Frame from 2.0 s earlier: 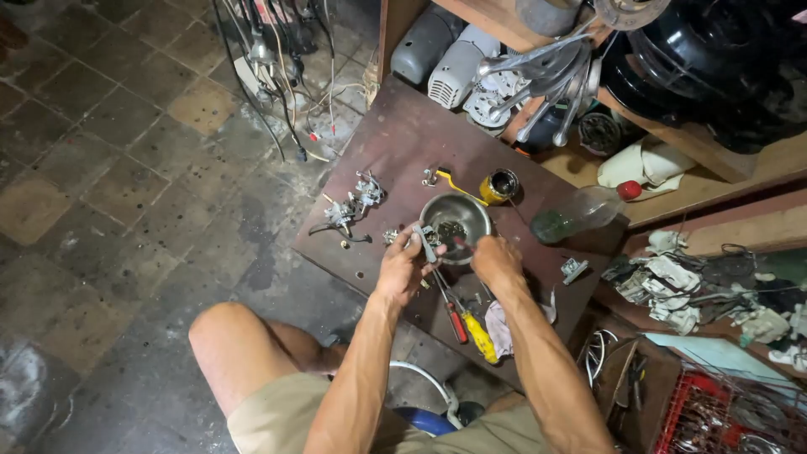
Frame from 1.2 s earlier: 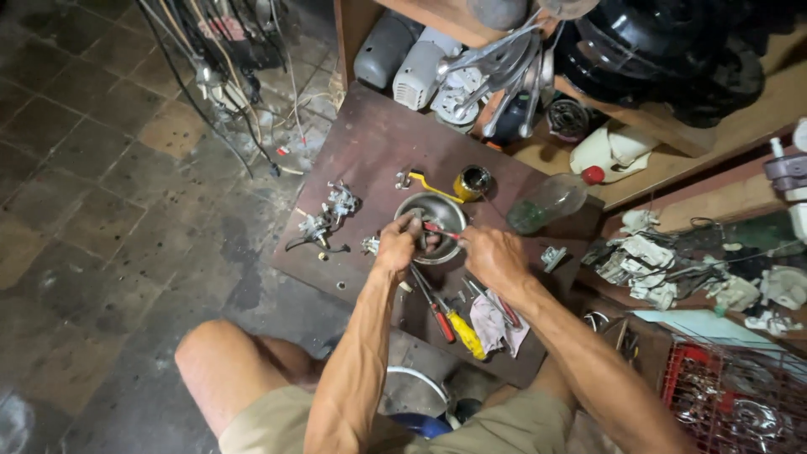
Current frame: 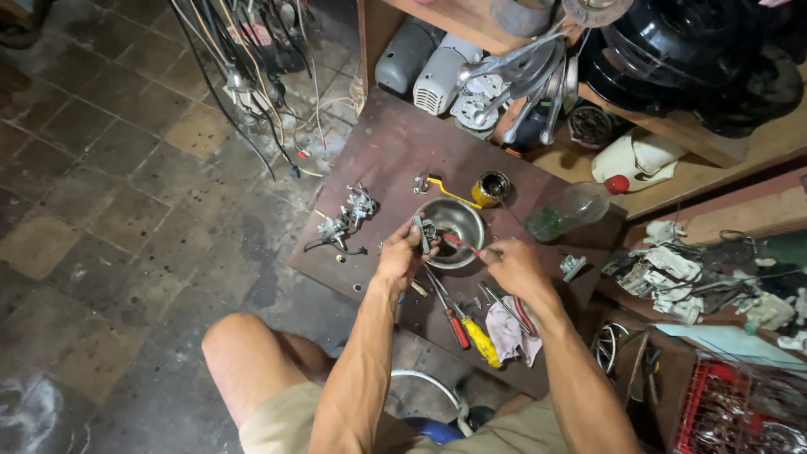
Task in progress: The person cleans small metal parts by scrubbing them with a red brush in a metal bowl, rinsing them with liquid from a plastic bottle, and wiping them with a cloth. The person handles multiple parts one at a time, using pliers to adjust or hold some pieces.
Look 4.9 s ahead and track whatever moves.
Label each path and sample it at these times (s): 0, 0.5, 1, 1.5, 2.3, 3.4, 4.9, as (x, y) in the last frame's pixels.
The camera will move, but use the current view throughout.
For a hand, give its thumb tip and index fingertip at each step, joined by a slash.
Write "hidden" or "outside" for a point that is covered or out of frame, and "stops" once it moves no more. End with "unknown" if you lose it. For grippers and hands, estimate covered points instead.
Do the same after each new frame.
gray metal carburetor part: (426, 235) (437, 236) (437, 234) (428, 231) (456, 237) (435, 234) (449, 224)
red brush: (463, 246) (464, 241) (465, 242) (460, 253) (482, 249) (468, 252) (483, 257)
left hand: (417, 226)/(421, 215) (445, 228)/(442, 222) (437, 227)/(436, 221) (419, 224)/(425, 219) (468, 235)/(467, 238) (429, 219)/(430, 229) (447, 228)/(447, 204)
right hand: (484, 257)/(485, 256) (490, 268)/(484, 249) (488, 262)/(488, 257) (474, 266)/(476, 260) (498, 269)/(498, 257) (484, 261)/(485, 263) (497, 270)/(500, 264)

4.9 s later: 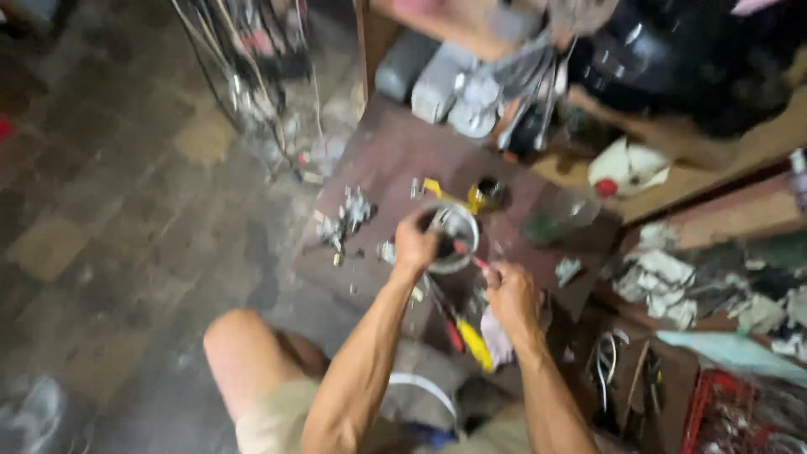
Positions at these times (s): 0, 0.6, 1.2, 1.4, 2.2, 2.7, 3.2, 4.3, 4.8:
gray metal carburetor part: (441, 227) (432, 240) (425, 235) (426, 235) (434, 250) (430, 243) (423, 241) (432, 246) (430, 246)
red brush: (475, 260) (468, 253) (468, 246) (469, 245) (459, 248) (457, 251) (453, 246) (454, 262) (458, 261)
left hand: (440, 231)/(439, 207) (421, 241)/(427, 225) (416, 239)/(423, 218) (415, 239)/(423, 220) (440, 246)/(439, 242) (430, 239)/(426, 223) (427, 245)/(428, 225) (418, 235)/(435, 235) (410, 239)/(422, 239)
right hand: (489, 272)/(492, 267) (480, 266)/(480, 263) (487, 263)/(485, 259) (488, 265)/(485, 259) (487, 260)/(478, 251) (469, 268)/(470, 266) (468, 261)/(466, 258) (467, 265)/(464, 263) (467, 269)/(464, 266)

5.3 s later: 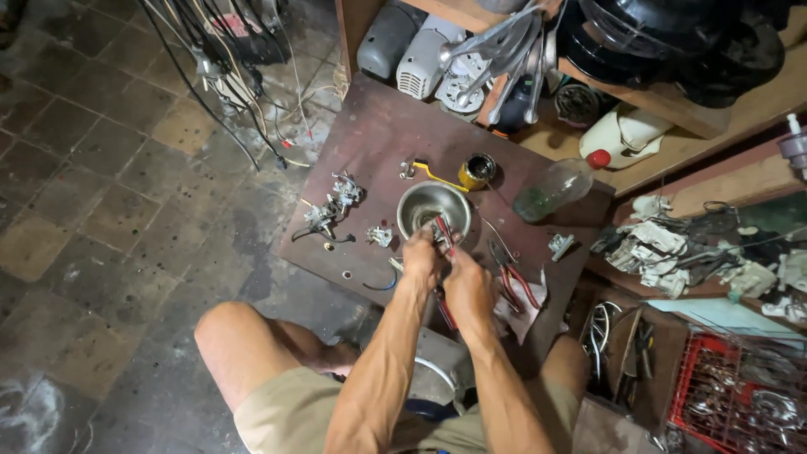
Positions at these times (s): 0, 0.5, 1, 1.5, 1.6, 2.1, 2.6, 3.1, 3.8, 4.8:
gray metal carburetor part: (438, 232) (426, 223) (416, 228) (425, 222) (430, 227) (427, 225) (423, 226) (420, 225) (426, 231) (406, 217)
red brush: (445, 233) (454, 217) (445, 226) (434, 229) (435, 223) (445, 212) (440, 227) (435, 229) (432, 225) (451, 241)
left hand: (431, 227)/(433, 223) (406, 221)/(416, 216) (402, 212)/(404, 206) (421, 210)/(419, 207) (427, 215)/(423, 210) (411, 216)/(414, 208) (423, 230)/(415, 221) (426, 228)/(410, 216) (419, 223)/(419, 212) (386, 213)/(392, 203)
right hand: (458, 261)/(449, 248) (468, 238)/(460, 230) (465, 245)/(460, 238) (449, 255)/(442, 245) (448, 244)/(441, 240) (462, 241)/(458, 230) (451, 247)/(444, 241) (450, 250)/(442, 243) (448, 247)/(444, 237) (469, 256)/(460, 248)

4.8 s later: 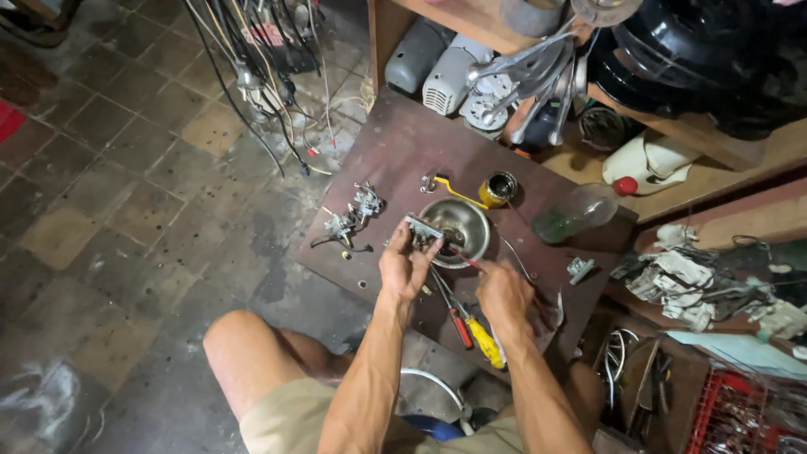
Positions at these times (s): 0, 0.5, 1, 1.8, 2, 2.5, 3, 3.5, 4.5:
gray metal carburetor part: (424, 232) (429, 235) (424, 234) (433, 233) (434, 229) (441, 233) (451, 236) stops
red brush: (468, 260) (458, 257) (467, 243) (466, 247) (463, 252) (480, 256) stops
clear plastic bottle with red cap: (580, 212) (580, 212) (580, 212) (580, 212) (580, 212) (575, 205) (556, 232) (571, 212) (572, 194)
left hand: (404, 228)/(411, 218) (422, 236)/(418, 216) (418, 233)/(412, 221) (433, 233)/(428, 220) (429, 226)/(425, 214) (433, 227)/(440, 217) (439, 229)/(440, 218) (444, 229)/(444, 220) (448, 222)/(449, 216)
right hand: (485, 275)/(476, 267) (475, 265)/(468, 270) (484, 264)/(480, 259) (475, 259)/(472, 250) (474, 255)/(474, 251) (547, 216)/(597, 213) (545, 257)/(527, 214) (545, 225)/(525, 209) (536, 210)/(521, 194)

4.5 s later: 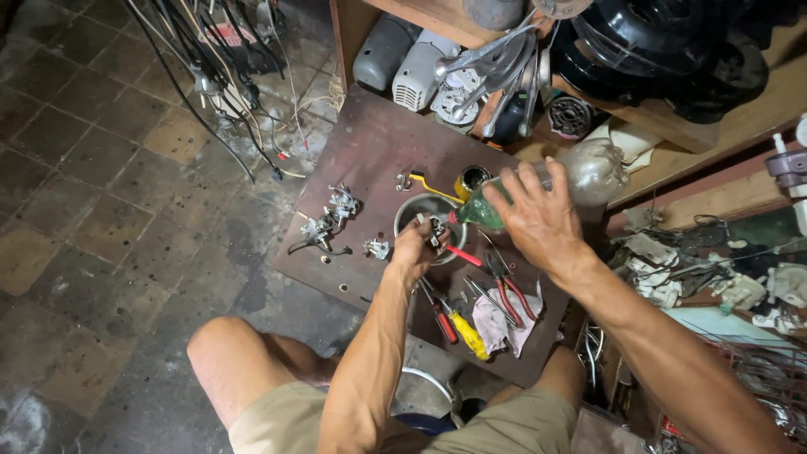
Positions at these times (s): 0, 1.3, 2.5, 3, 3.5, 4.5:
gray metal carburetor part: (435, 231) (437, 229) (428, 214) (436, 212) (466, 204) (433, 228)
clear plastic bottle with red cap: (542, 189) (547, 181) (552, 205) (553, 221) stops
pale pink cloth: (506, 317) (506, 317) (506, 317) (506, 317) (506, 317) (511, 336)
left hand: (426, 219)/(427, 213) (429, 221)/(433, 216) (441, 219)/(437, 200) (438, 213)/(438, 199) (477, 206)/(480, 183) (433, 236)/(429, 216)
right hand: (510, 205)/(494, 190) (514, 194)/(497, 184) (523, 221)/(575, 211) (519, 233)/(570, 219) (515, 314)/(531, 302) (498, 334)/(513, 306)

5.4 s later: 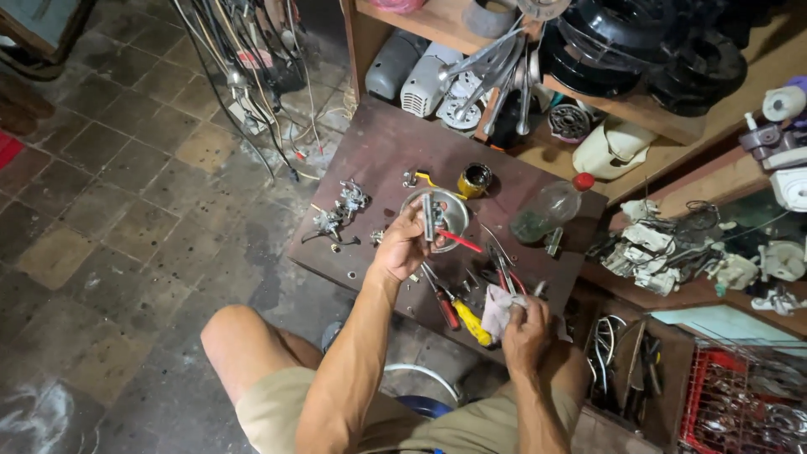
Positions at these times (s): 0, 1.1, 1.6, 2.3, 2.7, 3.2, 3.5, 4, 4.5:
gray metal carburetor part: (431, 217) (453, 265) (436, 270) (426, 278) (421, 276) (432, 278) (438, 280) (434, 288) (440, 290)
pale pink cloth: (503, 308) (469, 260) (446, 260) (453, 266) (432, 281) (444, 284) (457, 281) (461, 301) (452, 299)
left hand: (428, 221)/(431, 196) (452, 261)/(460, 247) (447, 267)/(445, 254) (409, 262)/(436, 266) (406, 260)/(429, 266) (419, 267)/(441, 252) (417, 271)/(445, 252) (443, 325)/(429, 253) (438, 283)/(433, 250)
right hand: (519, 310)/(517, 300) (457, 262)/(470, 247) (439, 265)/(442, 249) (462, 261)/(460, 256) (436, 290)/(435, 282) (436, 279)/(439, 268) (461, 262)/(462, 254) (442, 291)/(444, 280) (452, 275)/(444, 273)

